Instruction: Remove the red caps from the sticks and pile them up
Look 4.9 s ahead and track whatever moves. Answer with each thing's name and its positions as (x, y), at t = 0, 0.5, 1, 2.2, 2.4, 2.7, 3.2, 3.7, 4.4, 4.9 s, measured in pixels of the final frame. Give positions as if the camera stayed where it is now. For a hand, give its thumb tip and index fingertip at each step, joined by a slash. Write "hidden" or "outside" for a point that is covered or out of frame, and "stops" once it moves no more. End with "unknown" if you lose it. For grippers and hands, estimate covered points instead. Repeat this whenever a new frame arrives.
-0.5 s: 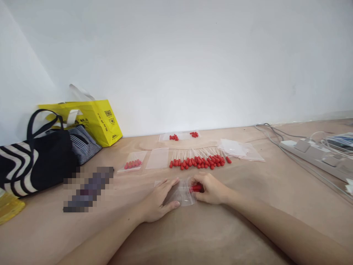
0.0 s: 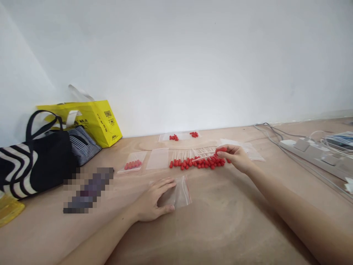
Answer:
clear zip bag: (176, 194) (164, 194) (152, 164) stops
clear zip bag: (133, 162) (133, 162) (133, 162) (142, 161) (172, 189) (178, 201) (181, 223) (173, 194) stops
bunch of red-capped sticks: (220, 151) (184, 157) (182, 165) hidden hidden hidden hidden hidden hidden hidden
bunch of red-capped sticks: (129, 166) (129, 166) hidden (137, 164) (165, 195) (174, 208) (175, 224) (178, 196) (177, 191) (178, 195)
bunch of red-capped sticks: (137, 163) (137, 163) hidden (139, 162) (161, 191) (166, 199) (179, 214) (178, 191) (177, 187) (177, 186)
left hand: (173, 203)/(176, 184) (158, 188)/(155, 185) (147, 160)/(144, 160) (139, 165)/(137, 164) (163, 198)/(165, 188) (170, 201)/(171, 198) (179, 236)/(190, 212) (187, 199)/(190, 182) (184, 188)/(189, 187) (183, 186)/(186, 188)
right hand: (217, 155)/(215, 152) (186, 159)/(182, 159) (177, 169)/(180, 164) (199, 182)/(197, 180) (197, 187)/(194, 182) (198, 183)/(194, 185) (197, 180)/(201, 186) (198, 184)/(197, 185) (193, 196)/(190, 197) (192, 191)/(189, 193)

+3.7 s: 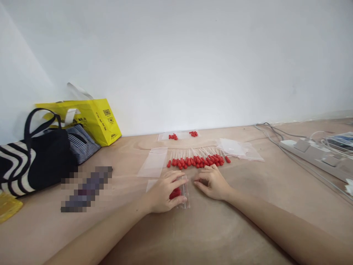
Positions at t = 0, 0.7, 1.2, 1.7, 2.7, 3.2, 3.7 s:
clear zip bag: (170, 194) (167, 194) (168, 193) (167, 192) (167, 193) (167, 194) (170, 212)
left hand: (185, 198)/(189, 182) (182, 188)/(187, 187) (181, 186)/(185, 188) (179, 186)/(188, 185) (180, 183)/(185, 185) (180, 182)/(187, 179) (183, 186)/(185, 175)
right hand: (196, 183)/(195, 185) (192, 196)/(188, 197) (190, 191)/(187, 192) (188, 190)/(186, 192) (188, 188)/(184, 188) (188, 186)/(188, 189) (190, 187)/(188, 190)

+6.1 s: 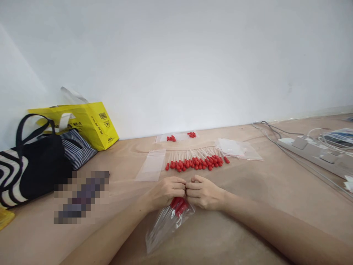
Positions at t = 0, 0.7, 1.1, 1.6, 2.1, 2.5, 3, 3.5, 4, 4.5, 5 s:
clear zip bag: (170, 219) (184, 201) (181, 199) (180, 199) (179, 202) (180, 200) (186, 200) (189, 198) (184, 202) (162, 206) (168, 202)
bunch of red-capped sticks: (181, 208) (190, 198) (188, 196) (186, 196) (188, 197) (194, 195) (196, 186) (206, 175) (188, 151) (170, 163) (174, 165)
bunch of red-capped sticks: (176, 202) (186, 190) (184, 189) (183, 188) (183, 190) (185, 189) (188, 185) (188, 186) (184, 188) (167, 192) (169, 191)
left hand: (182, 191)/(182, 200) (183, 210)/(186, 184) (182, 208)/(184, 183) (181, 207)/(184, 182) (182, 210)/(184, 184) (182, 212)/(186, 185) (183, 220)/(187, 187) (181, 220)/(186, 187) (175, 230)/(182, 189) (147, 235)/(164, 193) (166, 209)/(170, 184)
right hand: (186, 198)/(185, 200) (202, 195)/(196, 194) (194, 193)/(184, 184) (191, 206)/(188, 190) (192, 207)/(191, 197) (193, 208)/(191, 199) (199, 193)/(196, 187) (208, 178)/(205, 174) (186, 152)/(186, 148) (170, 163)/(169, 164) (183, 173)/(182, 171)

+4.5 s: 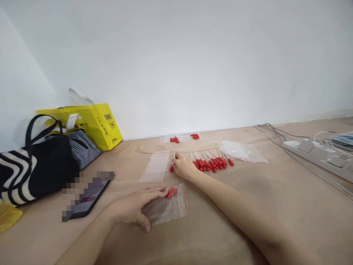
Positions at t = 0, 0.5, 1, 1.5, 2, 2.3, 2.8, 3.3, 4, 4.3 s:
clear zip bag: (167, 206) (173, 203) (187, 203) (185, 202) (184, 201) (185, 204) (187, 203) (182, 204) (141, 169) (142, 170)
bunch of red-capped sticks: (172, 193) (174, 192) (186, 189) (185, 192) (187, 193) (192, 197) (204, 191) (212, 181) (214, 155) (190, 158)
left hand: (153, 235)/(168, 194) (171, 210)/(174, 185) (187, 208)/(186, 183) (186, 207)/(187, 187) (186, 206)/(184, 184) (187, 209)/(184, 185) (187, 209)/(185, 185) (178, 200)/(177, 185) (138, 166)/(131, 167) (166, 167)/(167, 161)
right hand: (174, 164)/(173, 164) (188, 174)/(187, 172) (197, 193)/(194, 190) (191, 197)/(191, 188) (190, 203)/(187, 190) (195, 206)/(195, 198) (203, 198)/(202, 195) (210, 184)/(208, 181) (210, 157)/(210, 156) (188, 157)/(184, 158)

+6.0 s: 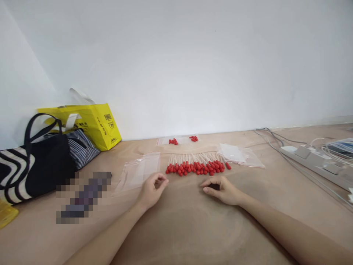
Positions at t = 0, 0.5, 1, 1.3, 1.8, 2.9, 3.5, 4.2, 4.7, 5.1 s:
red rubber cap: (168, 171) (168, 172) (167, 178) (178, 185) (182, 184) (184, 186) (176, 183) (170, 179) (170, 182) (170, 182)
clear glass stick: (170, 160) (171, 161) (181, 173) (191, 183) (188, 183) (189, 187) (189, 184) (193, 180) (193, 187) (193, 187)
left hand: (167, 181)/(166, 182) (172, 171)/(175, 168) (168, 181)/(167, 178) (179, 188)/(181, 185) (183, 184)/(186, 180) (177, 185)/(184, 188) (173, 184)/(178, 185) (168, 181)/(170, 181) (170, 173)/(170, 169) (173, 170)/(178, 167)
right hand: (204, 191)/(201, 189) (205, 193)/(201, 192) (201, 186)/(196, 178) (190, 185)/(187, 180) (191, 183)/(187, 181) (192, 184)/(189, 189) (193, 184)/(190, 185) (197, 183)/(191, 185) (190, 191)/(187, 187) (197, 182)/(190, 179)

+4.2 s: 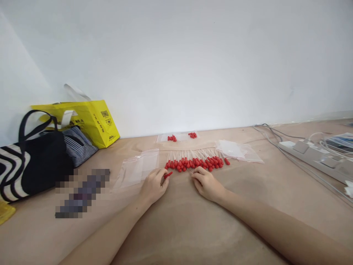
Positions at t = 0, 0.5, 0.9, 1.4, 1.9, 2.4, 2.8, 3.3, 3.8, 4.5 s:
red rubber cap: (167, 166) (167, 167) (170, 166) (170, 165) (180, 179) (185, 181) (186, 182) (185, 184) (180, 181) (158, 175)
clear glass stick: (171, 157) (171, 157) (176, 158) (173, 157) (191, 173) (192, 181) (192, 181) (191, 183) (195, 180) (194, 179)
left hand: (167, 177)/(169, 177) (168, 170)/(169, 166) (172, 166)/(177, 163) (172, 165)/(174, 164) (174, 181)/(176, 180) (186, 183)/(190, 175) (185, 182)/(189, 180) (183, 183)/(188, 184) (177, 181)/(182, 183) (161, 174)/(163, 169)
right hand: (195, 179)/(190, 181) (189, 186)/(186, 183) (196, 178)/(188, 175) (195, 180)/(189, 179) (197, 177)/(194, 167) (196, 179)/(190, 179) (196, 180)/(191, 182) (196, 180)/(191, 183) (199, 178)/(196, 180) (199, 178)/(192, 178)

